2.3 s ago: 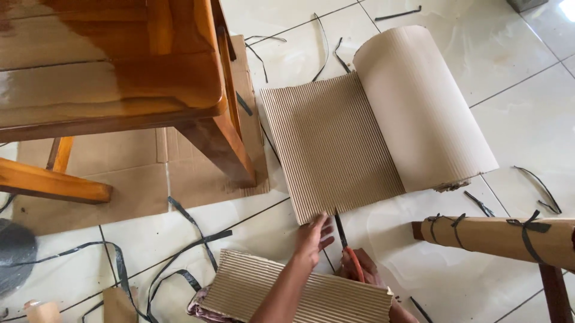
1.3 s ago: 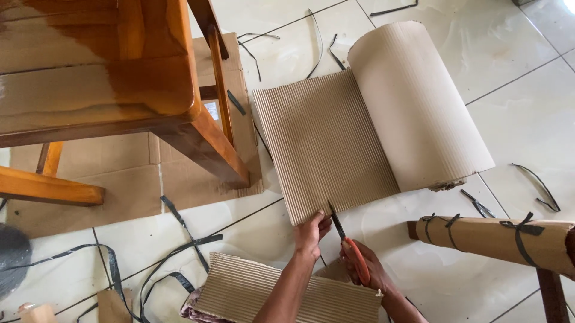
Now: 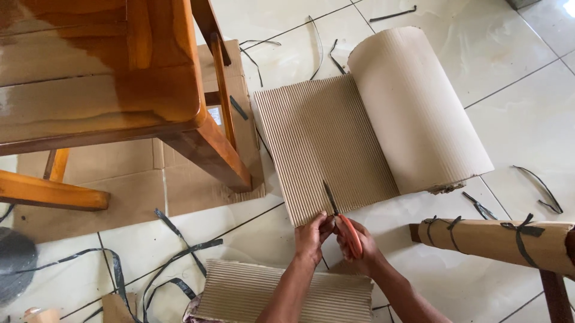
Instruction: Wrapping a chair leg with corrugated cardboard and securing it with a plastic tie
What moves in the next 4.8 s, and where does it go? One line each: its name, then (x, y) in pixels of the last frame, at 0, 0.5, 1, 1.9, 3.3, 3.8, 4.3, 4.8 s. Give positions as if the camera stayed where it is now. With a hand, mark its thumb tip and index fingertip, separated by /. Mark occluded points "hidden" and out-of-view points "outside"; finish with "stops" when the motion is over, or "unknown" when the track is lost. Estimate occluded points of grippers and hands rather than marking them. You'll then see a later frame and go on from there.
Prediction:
orange-handled scissors: (341, 220) (339, 212) (341, 210) (341, 215) (335, 203) (332, 196) (331, 188) (326, 177)
right hand: (344, 222)/(333, 222) (342, 215)/(336, 225) (342, 213)/(337, 221) (347, 218)/(338, 224) (335, 208)/(329, 214) (329, 201)/(324, 214) (330, 196)/(323, 193) (327, 202)/(319, 176)

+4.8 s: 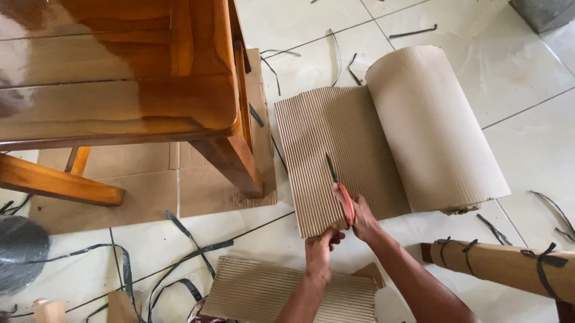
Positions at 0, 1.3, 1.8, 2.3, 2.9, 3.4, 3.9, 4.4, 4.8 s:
orange-handled scissors: (340, 187) (333, 166) (332, 154) (328, 145) (324, 140) (323, 135) (321, 129) (320, 128) (366, 163)
corrugated cardboard strip: (310, 164) (310, 166) (312, 167) (311, 169) (310, 175) (309, 178) (312, 181) (309, 193) (299, 173)
left hand: (334, 228)/(342, 234) (334, 229)/(342, 236) (334, 232)/(343, 237) (334, 233)/(343, 239) (336, 237)/(344, 245) (335, 241)/(342, 241) (340, 248)/(339, 242) (341, 262)/(332, 253) (329, 235)/(331, 234)
right hand: (340, 212)/(333, 185) (331, 165)/(337, 174) (327, 154)/(336, 165) (323, 144)/(327, 158) (328, 150)/(320, 146) (328, 146)/(316, 135) (319, 131)/(321, 135) (322, 131)/(318, 138) (361, 166)/(357, 175)

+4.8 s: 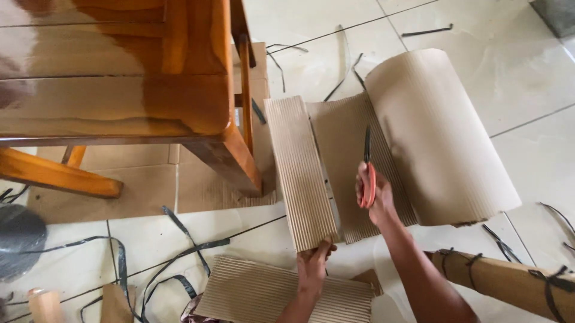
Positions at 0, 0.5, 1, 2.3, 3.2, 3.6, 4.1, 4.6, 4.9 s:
orange-handled scissors: (368, 168) (354, 205) (364, 257) (365, 262) (360, 248) (361, 245) (365, 244) (363, 230) (367, 224)
corrugated cardboard strip: (300, 174) (329, 204) (337, 278) (334, 282) stops
left hand: (326, 240)/(329, 239) (356, 278)/(357, 274) (383, 297)/(380, 303) (319, 207)/(324, 207) (335, 209)/(339, 212) (337, 208)/(343, 214) (337, 210)/(344, 215) (340, 211)/(346, 216) (341, 213)/(349, 219)
right hand: (363, 172)/(358, 180) (347, 224)/(352, 211) (367, 280)/(367, 265) (370, 262)/(356, 273) (361, 249)/(348, 261) (362, 248)/(348, 252) (364, 245)/(355, 258) (362, 231)/(355, 240) (368, 222)/(361, 239)

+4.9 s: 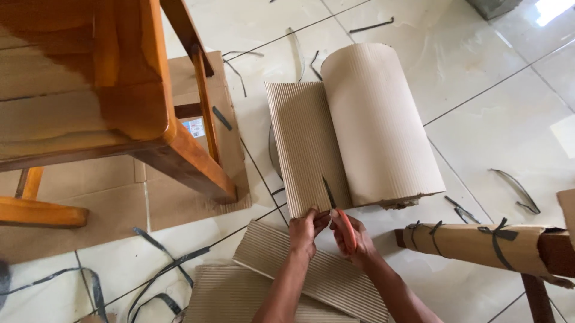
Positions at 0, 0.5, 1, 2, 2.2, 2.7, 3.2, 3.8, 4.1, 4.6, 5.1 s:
orange-handled scissors: (338, 214) (333, 206) (331, 202) (326, 199) (327, 199) (323, 190) (323, 181) (318, 176) (316, 176) (316, 172) (313, 166)
corrugated cardboard strip: hidden hidden hidden hidden (291, 153) (290, 157) (290, 158) (288, 161) (287, 164) (289, 168) (288, 170)
left hand: (314, 207)/(322, 212) (316, 212)/(321, 217) (313, 212)/(320, 216) (308, 214)/(314, 217) (308, 214)/(315, 216) (307, 214)/(316, 215) (310, 216)/(316, 217) (309, 219)/(315, 221) (311, 223)/(318, 226) (309, 225)/(318, 228) (310, 226)/(321, 234)
right hand: (337, 211)/(334, 229) (331, 206)/(330, 222) (332, 205)/(331, 217) (322, 196)/(324, 218) (322, 198)/(324, 217) (319, 192)/(316, 202) (322, 209)/(313, 181) (322, 187)/(311, 177) (315, 185)/(308, 186) (314, 193)/(308, 173) (313, 177)/(309, 174)

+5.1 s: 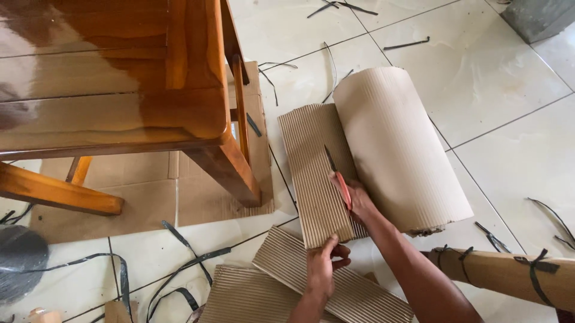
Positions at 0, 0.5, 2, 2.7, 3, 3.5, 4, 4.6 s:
orange-handled scissors: (338, 176) (335, 168) (326, 150) (324, 152) (324, 152) (320, 150) (321, 145) (319, 140)
corrugated cardboard strip: (314, 178) (314, 179) (314, 185) (312, 188) (312, 189) (312, 191) (316, 193) (317, 197)
left hand: (333, 235)/(344, 244) (334, 237)/(345, 246) (331, 244)/(342, 251) (326, 246)/(339, 244) (324, 245)/(339, 249) (327, 248)/(339, 253) (334, 250)/(342, 252) (337, 254)/(341, 251)
right hand: (338, 187)/(333, 183) (334, 170)/(330, 179) (323, 150)/(324, 165) (325, 162)/(320, 156) (323, 155)/(323, 161) (329, 154)/(315, 152) (328, 149)/(321, 153) (313, 139)/(318, 152)

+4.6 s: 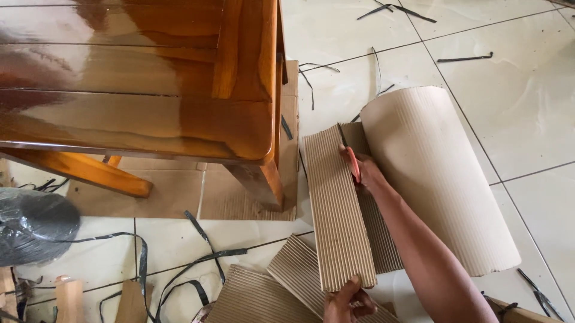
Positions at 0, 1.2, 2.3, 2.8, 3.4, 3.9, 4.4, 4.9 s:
orange-handled scissors: (349, 151) (340, 272) (433, 277) (516, 244) (528, 236) (558, 221) (536, 234) (527, 226)
roll of corrugated cardboard: (438, 180) (438, 180) (430, 178) (446, 154) (443, 151) (456, 148) (471, 152) (481, 153)
corrugated cardboard strip: (339, 210) hidden (349, 305) stops
right hand: (343, 149)/(346, 163) (348, 289)/(345, 276) (416, 270)/(443, 271) (479, 226)/(505, 240) (492, 220)/(517, 237) (538, 208)/(536, 224) (500, 209)/(532, 233) (495, 212)/(527, 230)

